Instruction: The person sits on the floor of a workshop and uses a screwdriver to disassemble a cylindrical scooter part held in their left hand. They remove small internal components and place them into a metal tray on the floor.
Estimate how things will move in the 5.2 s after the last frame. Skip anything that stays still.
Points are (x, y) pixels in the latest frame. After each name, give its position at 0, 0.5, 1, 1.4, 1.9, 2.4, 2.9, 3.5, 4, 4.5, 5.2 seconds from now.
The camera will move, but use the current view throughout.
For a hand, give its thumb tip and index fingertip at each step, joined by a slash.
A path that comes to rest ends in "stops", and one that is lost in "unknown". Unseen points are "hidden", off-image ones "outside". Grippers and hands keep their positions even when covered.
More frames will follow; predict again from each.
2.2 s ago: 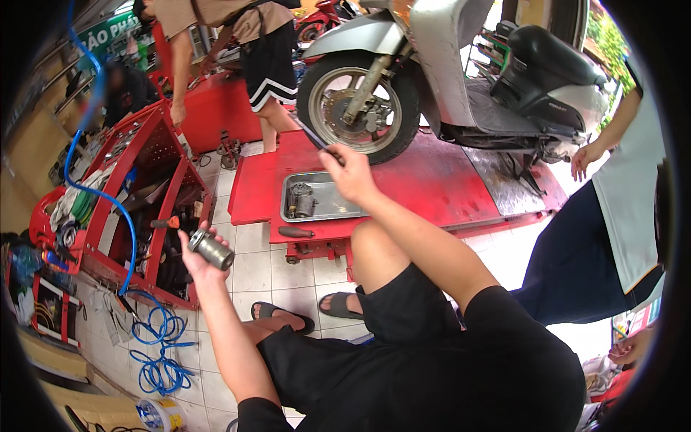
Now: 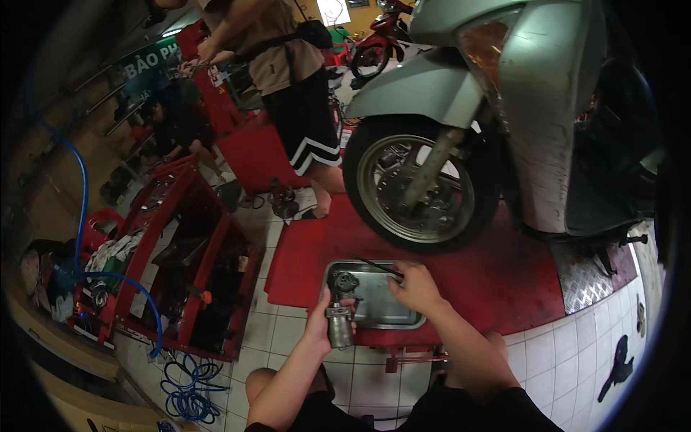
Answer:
cylindrical metal starter motor: (340, 326) (345, 319) (327, 314) (338, 315) (335, 315) (336, 315) (332, 314) (337, 315) stops
long black screwdriver shaft: (384, 269) (374, 262) (369, 270) (353, 280) (374, 272) (388, 267) (365, 282) (383, 272) (388, 273) (395, 290) (390, 302)
left hand: (318, 287)/(350, 300) (324, 282)/(355, 293) (304, 279)/(336, 290) (312, 277)/(346, 293) (304, 279)/(346, 291) (309, 279)/(342, 294) (304, 278)/(337, 292) (311, 279)/(341, 296) (316, 280)/(343, 295) (320, 278)/(344, 295) (328, 280)/(347, 299)
right hand: (390, 280)/(392, 270) (386, 275)/(386, 260) (377, 278)/(381, 274) (357, 296)/(356, 290) (379, 279)/(366, 268) (394, 259)/(376, 269) (376, 282)/(360, 267) (377, 281)/(379, 264) (372, 283)/(372, 276) (372, 280)/(371, 290) (366, 304)/(368, 309)

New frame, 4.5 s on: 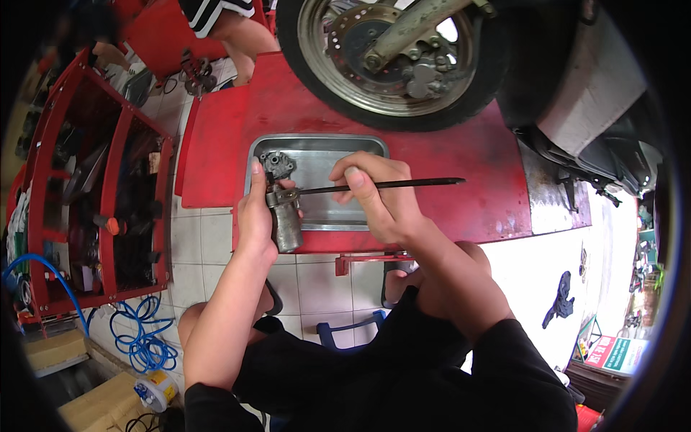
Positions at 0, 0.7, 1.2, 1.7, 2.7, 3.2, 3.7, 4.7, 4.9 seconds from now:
cylindrical metal starter motor: (285, 219) (283, 221) (260, 213) (271, 211) (286, 203) (265, 214) (262, 215) (264, 213) (267, 208)
long black screwdriver shaft: (380, 185) (369, 202) (335, 251) (337, 245) (342, 232) (328, 224) (328, 232) (337, 234) (346, 237)
left hand: (254, 160)/(289, 184) (265, 163)/(292, 189) (237, 158)/(255, 185) (248, 164)/(255, 193) (274, 168)/(282, 187) (234, 154)/(272, 182) (235, 159)/(267, 182) (252, 172)/(276, 187) (245, 165)/(274, 182)
right hand: (347, 168)/(339, 181) (332, 205)/(332, 210) (302, 222)/(280, 213) (294, 227)/(286, 223) (316, 233)/(300, 223) (329, 220)/(319, 225) (314, 223)/(319, 246) (318, 212)/(324, 240) (323, 217)/(330, 242)

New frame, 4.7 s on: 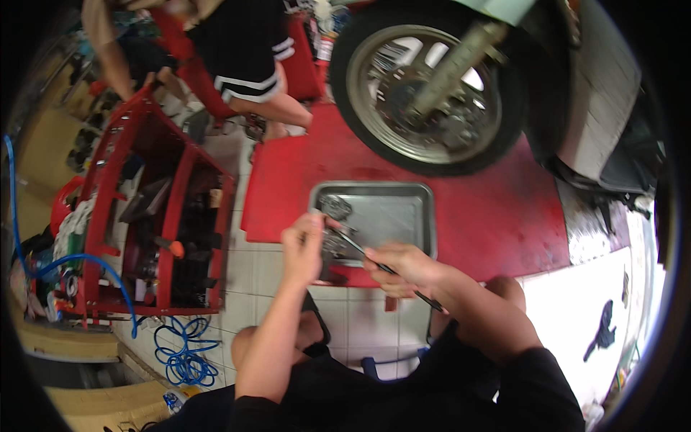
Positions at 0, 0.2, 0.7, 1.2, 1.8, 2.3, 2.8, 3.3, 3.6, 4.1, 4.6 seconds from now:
cylindrical metal starter motor: (325, 248) (327, 245) (326, 245) (326, 243) (312, 245) (311, 246) (312, 245) (317, 247) (324, 239) (331, 236) (334, 238)
long black screwdriver shaft: (387, 269) (394, 271) (388, 262) (381, 272) (376, 277) (376, 277) (385, 283) (380, 272) (385, 247) (403, 232) (408, 231)
left hand: (316, 213)/(335, 227) (310, 207)/(334, 223) (297, 200)/(328, 216) (297, 201)/(327, 217) (282, 204)/(315, 215) (284, 207)/(316, 218) (290, 210)/(319, 224) (300, 210)/(320, 230) (306, 195)/(328, 221) (314, 192)/(334, 219) (315, 191)/(338, 218)
right hand: (371, 249)/(375, 273) (376, 253)/(380, 276) (376, 252)/(363, 263) (375, 263)/(368, 284) (365, 263)/(358, 287) (366, 263)/(363, 288) (372, 265)/(371, 289) (370, 273)/(381, 274) (375, 248)/(386, 255) (387, 233)/(392, 229) (388, 234)/(394, 234)

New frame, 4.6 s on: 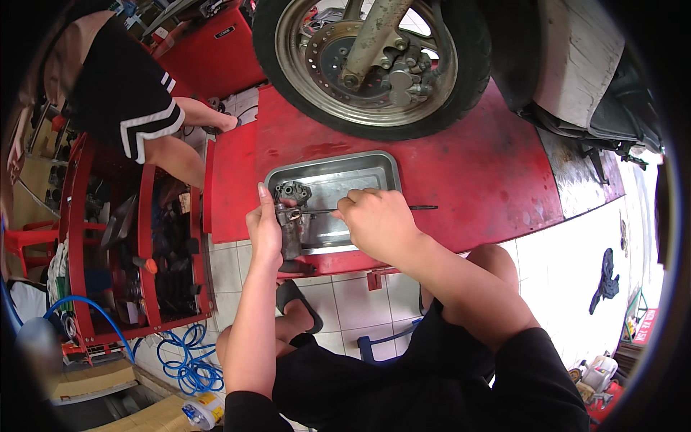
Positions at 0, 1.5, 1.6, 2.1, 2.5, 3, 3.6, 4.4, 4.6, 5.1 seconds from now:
cylindrical metal starter motor: (289, 229) (277, 232) (280, 231) (276, 232) (275, 232) (281, 233) (263, 229) (272, 237) (279, 238) (301, 247)
long black screwdriver shaft: (367, 210) (345, 246) (351, 235) (359, 233) (359, 235) (344, 246) (336, 211) (336, 201) (344, 206) (373, 176)
left hand: (259, 185)/(292, 206) (252, 206)/(275, 209) (251, 205)/(279, 212) (237, 201)/(273, 209) (242, 205)/(270, 210) (254, 218)/(278, 218) (222, 199)/(255, 204) (238, 204)/(265, 212) (243, 206)/(273, 213) (273, 218)/(318, 230)
right hand: (344, 216)/(352, 214) (326, 246)/(329, 239) (337, 239)/(344, 230) (347, 242)/(341, 231) (332, 241)/(327, 222) (330, 246)/(334, 252) (335, 208)/(333, 205) (356, 218)/(329, 220) (356, 205)/(340, 189) (364, 190)/(371, 195)

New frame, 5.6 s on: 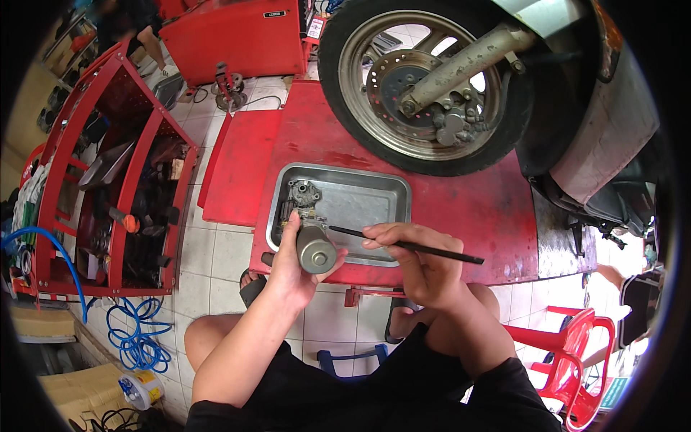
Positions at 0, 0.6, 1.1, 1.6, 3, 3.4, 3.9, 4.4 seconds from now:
cylindrical metal starter motor: (315, 247) (315, 248) (321, 249) (331, 257) (305, 258) (315, 249) (332, 256) (330, 255)
long black screwdriver shaft: (404, 244) (391, 251) (380, 253) (367, 237) hidden hidden (384, 251) (375, 273)
left hand: (291, 211)/(322, 232) (290, 209)/(319, 226) (298, 217)/(324, 225) (310, 230)/(341, 238) (294, 227)/(324, 235) (298, 221)/(323, 229) (316, 224)/(340, 236) (301, 224)/(329, 237)
right hand: (392, 243)/(382, 236) (381, 249)/(370, 244) (354, 259)/(361, 235) (352, 249)/(348, 225) (354, 292)/(328, 261) (338, 261)/(341, 244) (352, 257)/(361, 245) (369, 281)/(365, 267)

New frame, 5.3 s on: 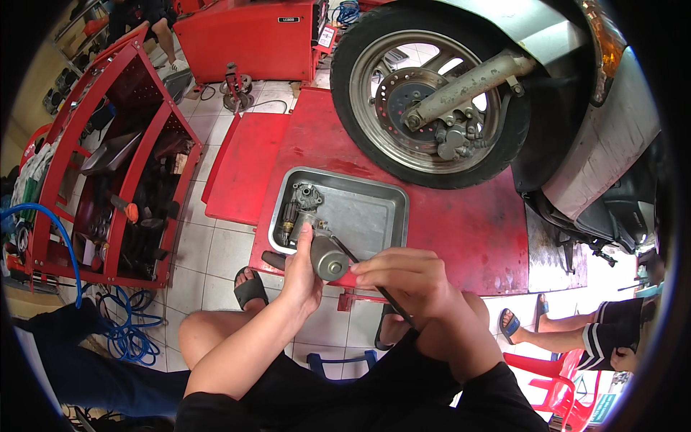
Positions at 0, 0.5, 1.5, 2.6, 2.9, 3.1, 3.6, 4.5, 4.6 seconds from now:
cylindrical metal starter motor: (328, 257) (328, 257) (336, 257) (306, 233) (298, 227) (300, 231) (297, 239) (226, 199) (223, 198)
long black screwdriver shaft: (373, 281) (373, 277) (382, 275) (359, 258) (355, 259) (348, 244) (343, 253) (338, 216) (329, 221)
left hand: (304, 224)/(327, 238) (305, 224)/(327, 241) (315, 225)/(333, 241) (279, 203)/(304, 214) (281, 198)/(291, 209) (291, 205)/(290, 207) (280, 208)/(289, 202) (194, 177)/(226, 178) (194, 177)/(222, 179)
right hand: (365, 286)/(366, 274) (364, 279)/(368, 268) (360, 284)/(363, 265) (367, 260)/(344, 243) (354, 263)/(340, 247) (357, 257)/(349, 247) (351, 262)/(344, 268) (334, 233)/(336, 223) (328, 229)/(330, 217)

